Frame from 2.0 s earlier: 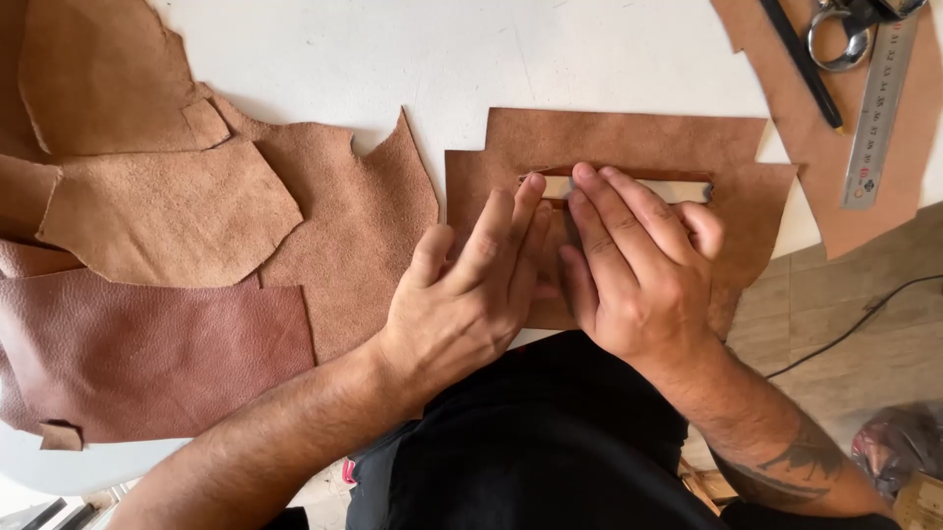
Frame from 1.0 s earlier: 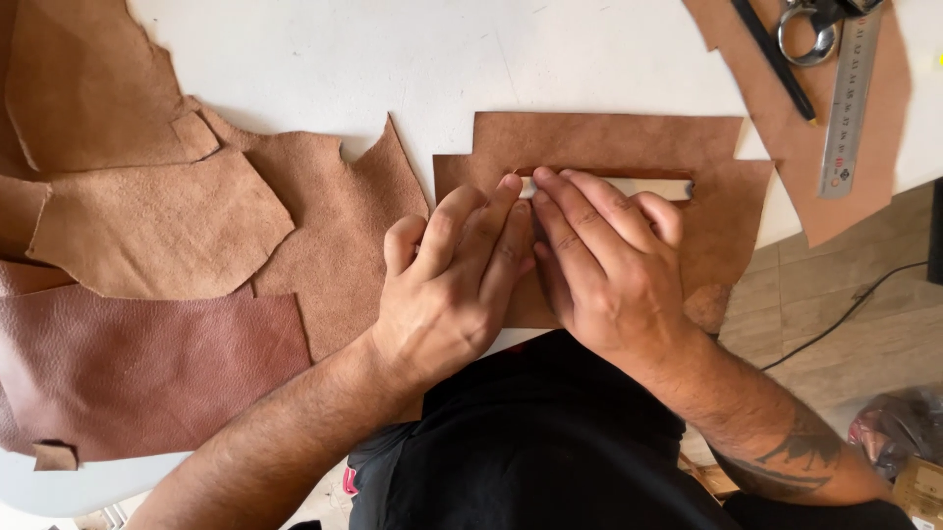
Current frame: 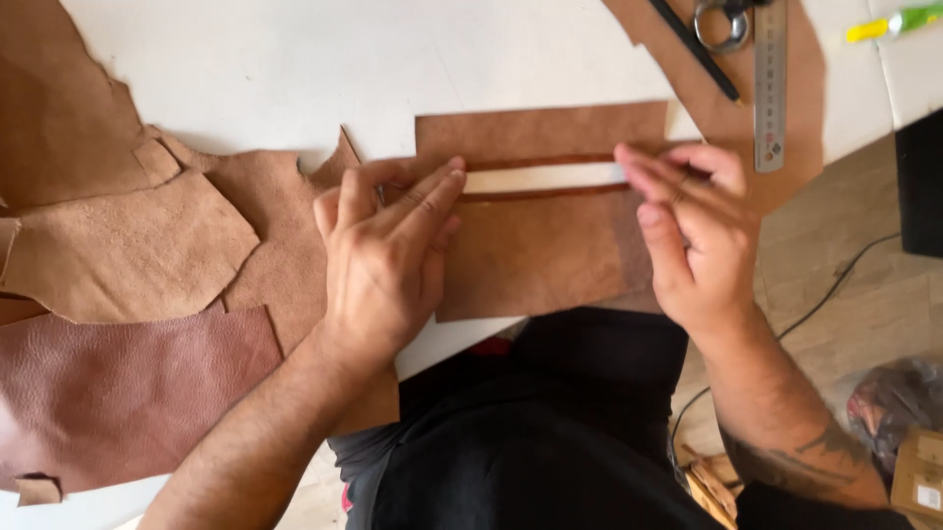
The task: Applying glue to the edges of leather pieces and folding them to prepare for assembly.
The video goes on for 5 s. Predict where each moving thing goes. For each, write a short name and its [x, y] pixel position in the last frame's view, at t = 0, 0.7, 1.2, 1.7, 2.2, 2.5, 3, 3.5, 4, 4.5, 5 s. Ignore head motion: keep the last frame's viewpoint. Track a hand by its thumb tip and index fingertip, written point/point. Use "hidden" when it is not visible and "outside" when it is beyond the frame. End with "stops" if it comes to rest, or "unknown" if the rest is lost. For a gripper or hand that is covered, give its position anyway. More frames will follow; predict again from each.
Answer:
green glue tube: [917, 19] [927, 14] [587, 301] [619, 418] [654, 403] [655, 433] [798, 257] [690, 129] [678, 134] [674, 140] [679, 142]
yellow glue cap: [865, 31] [866, 30] [565, 387] [566, 409] [568, 434] [565, 402] hidden hidden hidden hidden hidden
left hand: [454, 214]/[460, 164] [400, 197]/[413, 178] [588, 397]/[558, 345] [556, 458]/[569, 408] [594, 458]/[573, 390] [561, 369]/[536, 407] [478, 235]/[513, 243] [594, 208]/[585, 153] stops
right hand: [647, 202]/[621, 168] [923, 33]/outside [565, 338]/[572, 311] [571, 421]/[554, 347] [610, 396]/[599, 347] [603, 419]/[593, 370] [751, 239]/[737, 192] [644, 119]/[649, 108] [631, 119]/[635, 110] [627, 126]/[634, 117] [630, 124]/[638, 120]

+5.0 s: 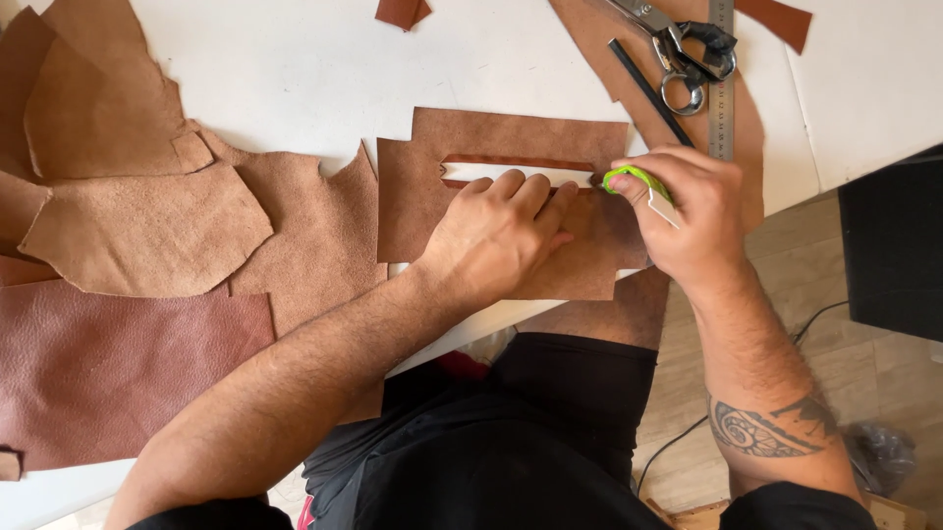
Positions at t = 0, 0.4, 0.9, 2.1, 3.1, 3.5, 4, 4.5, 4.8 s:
green glue tube: [644, 185] [644, 183] [645, 181] [462, 161] [462, 161] [457, 167] stops
left hand: [569, 236]/[565, 192] [572, 236]/[567, 192] [573, 236]/[564, 196] [434, 221]/[394, 171] [443, 217]/[400, 165] [442, 216]/[403, 161] [440, 220]/[410, 150] stops
right hand: [606, 168]/[612, 165] [607, 162]/[610, 159] [608, 165]/[610, 161] [419, 164]/[432, 153] [421, 158]/[429, 149] [418, 161]/[418, 157] stops

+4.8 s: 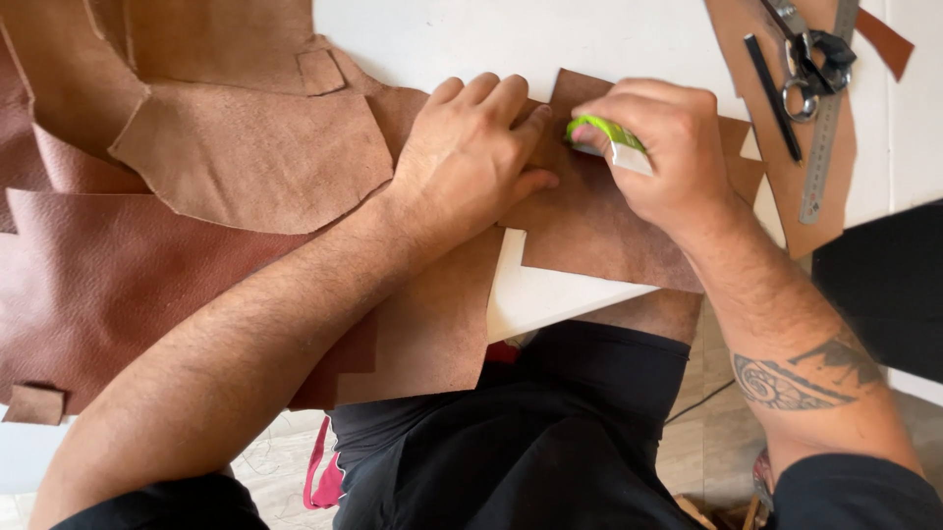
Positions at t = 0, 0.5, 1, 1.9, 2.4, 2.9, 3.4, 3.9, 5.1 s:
green glue tube: [610, 135] [815, 128] outside [827, 366] [781, 362] [773, 351] [767, 353] [765, 343] outside
yellow glue cap: hidden hidden [425, 93] [574, 268] [606, 289] [610, 293] [609, 305] [616, 304] outside
left hand: [555, 187]/[543, 109] [554, 167]/[528, 108] [497, 105]/[524, 71] [661, 300]/[649, 287] [706, 321]/[681, 312] [731, 327]/[711, 323] [727, 342]/[718, 323] [735, 334]/[721, 320] [551, 139]/[627, 123]
right hand: [565, 124]/[569, 117] [773, 102]/[773, 96] outside [806, 355]/[767, 307] [751, 346]/[740, 306] [736, 335]/[724, 303] [730, 339]/[716, 309] [750, 326]/[708, 300] outside

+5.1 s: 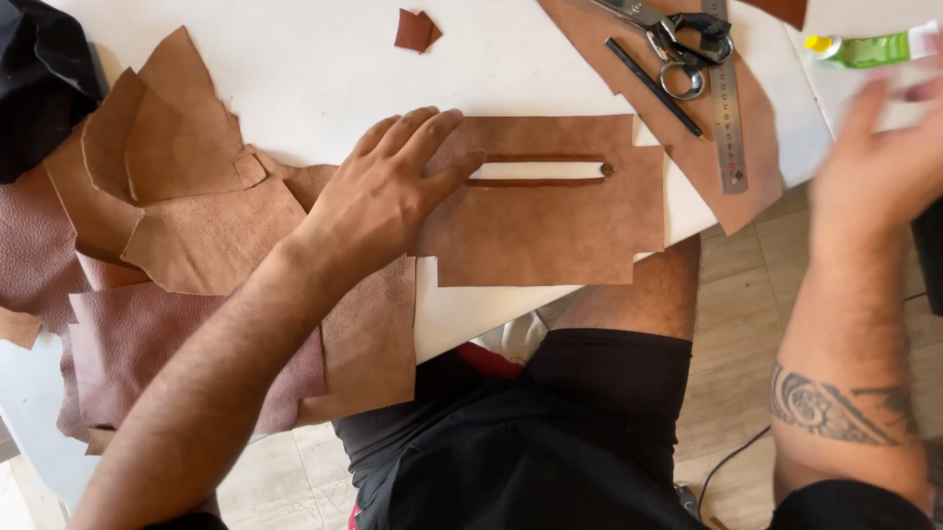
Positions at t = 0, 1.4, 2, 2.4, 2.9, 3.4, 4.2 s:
left hand: [421, 177]/[479, 148] [454, 175]/[470, 164] [414, 159]/[451, 128] [351, 142]/[357, 138] [470, 205]/[470, 180] [453, 193]/[460, 177] [508, 265]/[482, 151]
right hand: [835, 108]/[824, 68] [634, 157]/[607, 163] [656, 143]/[635, 142] [679, 154]/[667, 140] [632, 189]/[616, 165] [664, 171]/[650, 139] [552, 276]/[574, 144]

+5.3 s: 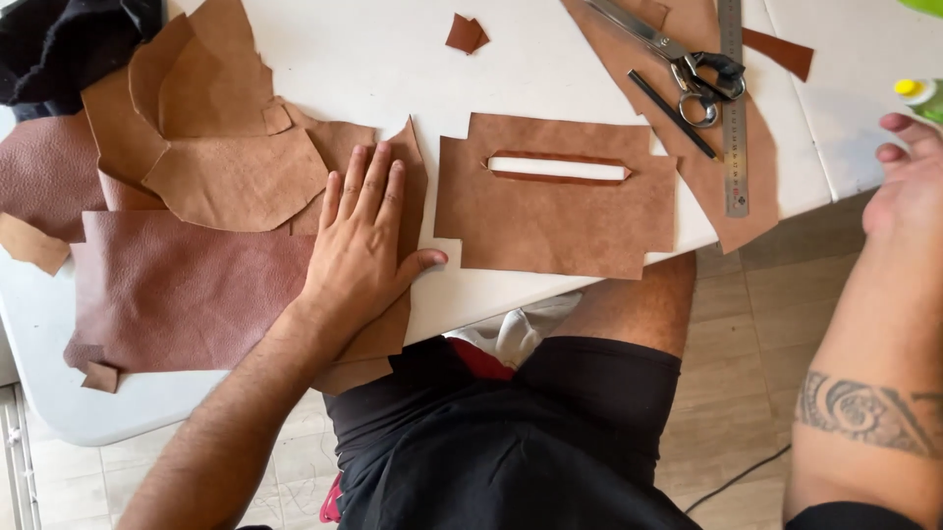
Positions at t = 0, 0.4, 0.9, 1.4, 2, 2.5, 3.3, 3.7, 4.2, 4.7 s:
brown leather panel with slot: [556, 194] [555, 193] [522, 171] [522, 171] [522, 171] [522, 171] [522, 171] [522, 171] [522, 171] [517, 145]
green glue tube: [931, 100] [867, 221] [685, 315] [683, 304] [684, 299] [698, 307] [641, 368] [630, 397] [712, 351] [716, 269]
yellow glue cap: [906, 88] [828, 231] [613, 331] [622, 341] [628, 335] [639, 343] [578, 339] [567, 354] hidden hidden
left hand: [450, 255]/[397, 159] [519, 273]/[508, 219] [559, 316]/[557, 277] [578, 235]/[582, 200] [569, 213]/[556, 211] [486, 162]/[490, 131] [579, 336]/[569, 340] [569, 332]/[557, 365] [563, 274]/[556, 285] [550, 244]/[565, 211]
right hand: outside/[934, 99] [863, 209]/[867, 197] [661, 309]/[674, 302] [659, 304]/[655, 305] [661, 300]/[660, 303] [677, 306]/[676, 311] [594, 357]/[590, 324] [597, 382]/[601, 349] [679, 340]/[677, 308] [676, 251]/[669, 242]

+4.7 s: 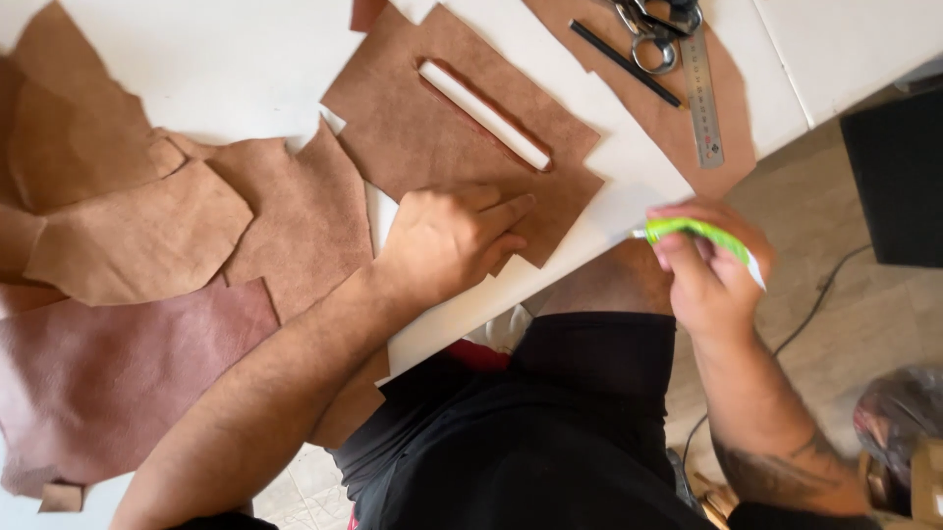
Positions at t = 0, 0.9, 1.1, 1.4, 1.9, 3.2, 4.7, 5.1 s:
green glue tube: [707, 238] [642, 171] [635, 177] [642, 170] [644, 172] [642, 175] [637, 163] [614, 197]
left hand: [522, 240]/[532, 201] [529, 248]/[547, 232] [528, 246]/[546, 231] [523, 230]/[541, 217] [513, 178]/[543, 157] [516, 235]/[538, 214] [524, 220]/[540, 211] [518, 220]/[542, 209]
right hand: [661, 225]/[651, 214] [609, 158]/[612, 161] [603, 163]/[606, 163] [612, 157]/[612, 161] [614, 160]/[613, 162] [609, 162]/[612, 157] [596, 155]/[606, 156] [577, 180]/[586, 180]

